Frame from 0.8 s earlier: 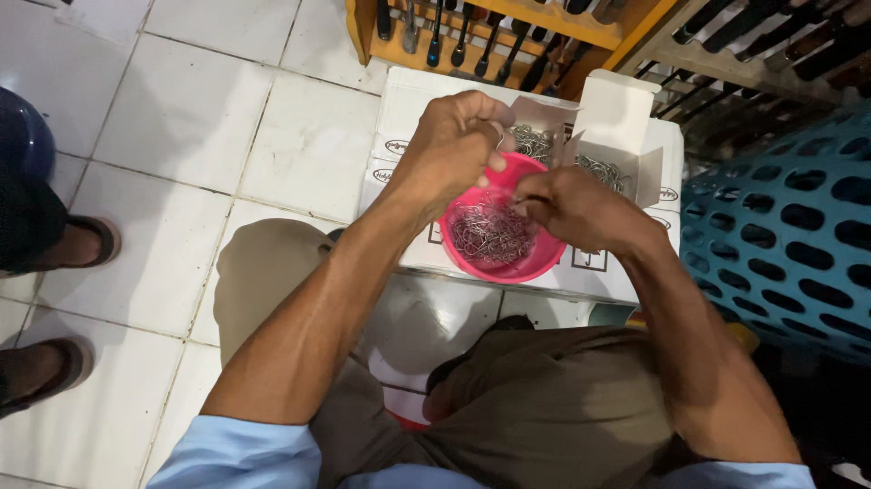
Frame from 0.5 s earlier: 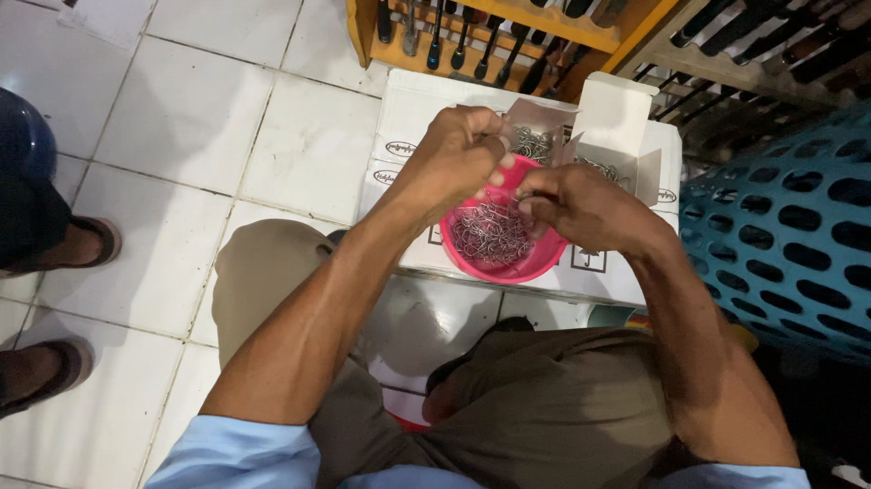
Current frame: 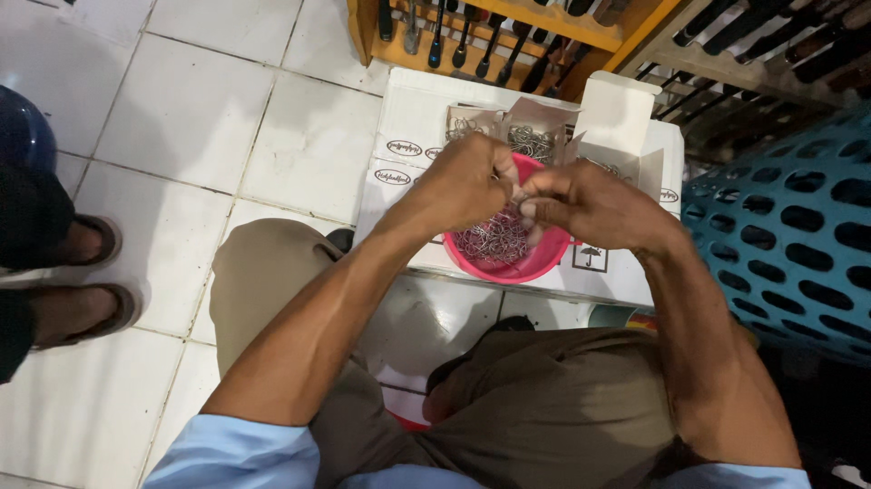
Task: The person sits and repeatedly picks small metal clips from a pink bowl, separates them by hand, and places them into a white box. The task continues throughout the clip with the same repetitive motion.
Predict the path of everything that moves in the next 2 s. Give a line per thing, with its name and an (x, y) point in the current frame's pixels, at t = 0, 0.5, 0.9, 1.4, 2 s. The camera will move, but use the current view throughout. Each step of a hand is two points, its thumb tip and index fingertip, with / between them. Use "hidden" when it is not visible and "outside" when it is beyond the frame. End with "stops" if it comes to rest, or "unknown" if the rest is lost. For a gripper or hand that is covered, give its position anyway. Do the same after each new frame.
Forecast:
small bunch of metal hooks: (505, 175) (508, 197) (500, 170) (508, 171) (509, 171)
single metal hook: (517, 201) (519, 210) (532, 179) (518, 168) hidden
left hand: (506, 192)/(514, 194) (508, 196)/(513, 199) (497, 127)/(502, 134) (508, 124)/(521, 132) (513, 123)/(528, 135)
right hand: (525, 214)/(515, 226) (520, 198)/(510, 181) (538, 167)/(532, 167) (530, 162)/(523, 158) (528, 167)/(518, 161)

